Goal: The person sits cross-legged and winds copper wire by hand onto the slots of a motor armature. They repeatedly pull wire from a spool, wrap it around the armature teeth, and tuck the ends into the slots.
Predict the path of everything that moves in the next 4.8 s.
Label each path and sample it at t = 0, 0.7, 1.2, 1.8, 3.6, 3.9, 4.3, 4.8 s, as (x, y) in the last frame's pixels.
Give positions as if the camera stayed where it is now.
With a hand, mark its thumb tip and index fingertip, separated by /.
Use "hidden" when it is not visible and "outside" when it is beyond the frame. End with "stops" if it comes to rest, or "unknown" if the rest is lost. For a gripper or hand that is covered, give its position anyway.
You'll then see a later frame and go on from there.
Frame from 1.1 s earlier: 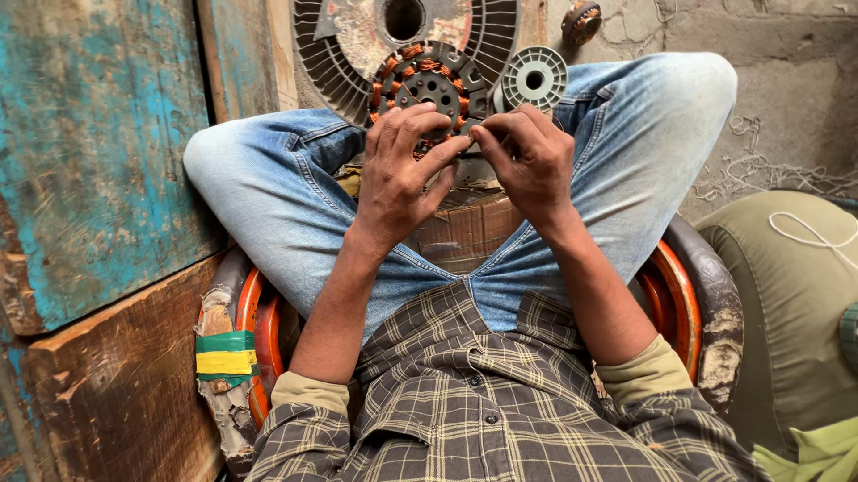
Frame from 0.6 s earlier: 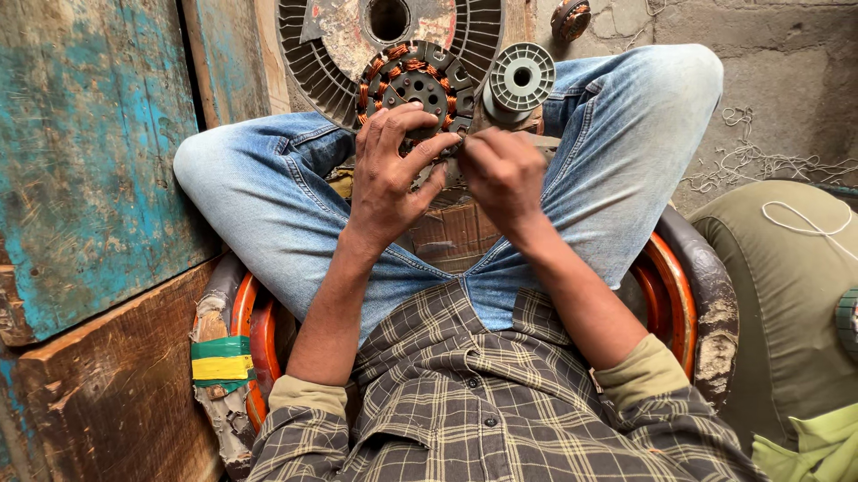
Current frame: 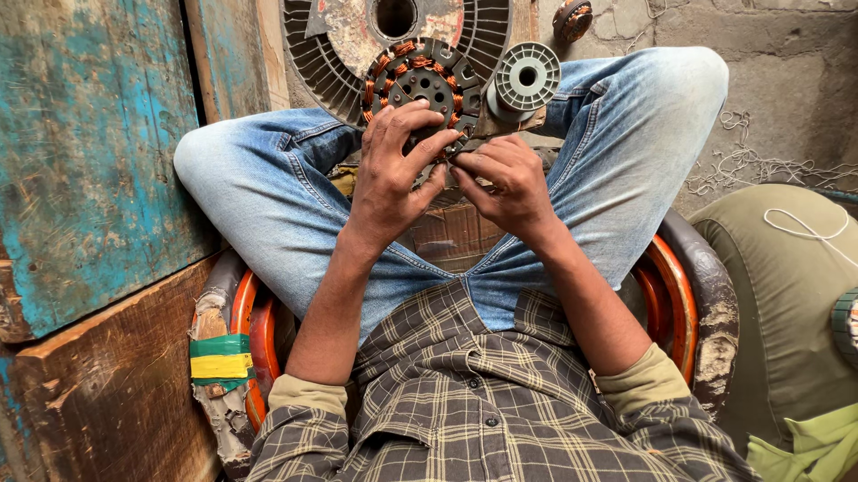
thin copper wire strand: (453, 154) (460, 133) (474, 113) (494, 70) hidden hidden hidden hidden
left hand: (445, 168)/(452, 136) (452, 146)/(447, 137) (452, 139)/(446, 137) stops
right hand: (457, 172)/(458, 161) (464, 141)/(476, 119) (494, 117)/(497, 79) (530, 30)/(531, 16) unknown

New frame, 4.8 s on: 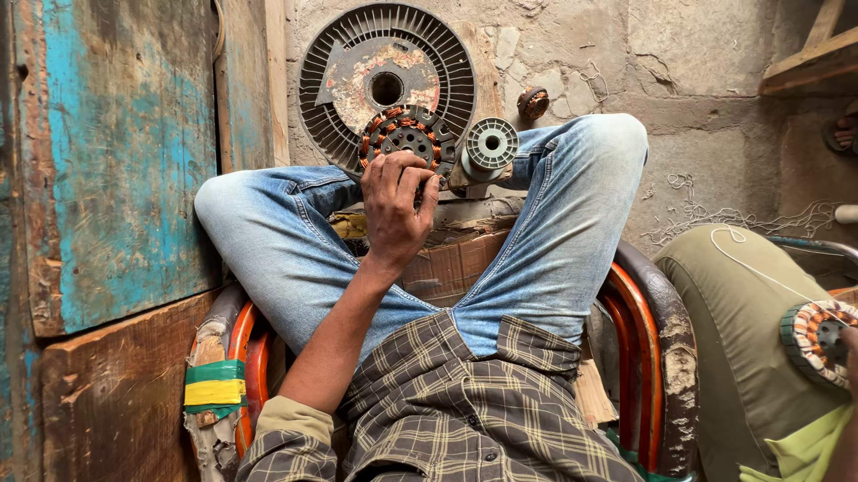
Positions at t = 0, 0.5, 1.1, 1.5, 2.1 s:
thin copper wire strand: hidden hidden (447, 172) (456, 186) (437, 203)
left hand: (439, 179)/(431, 180) (437, 179)/(429, 180) (439, 178)/(432, 175) (447, 176)/(435, 160) (434, 170)/(423, 156)
right hand: (824, 294)/(813, 306) (779, 211)/(788, 205) (459, 182)/(459, 169) (470, 199)/(469, 185) (439, 214)/(443, 209)

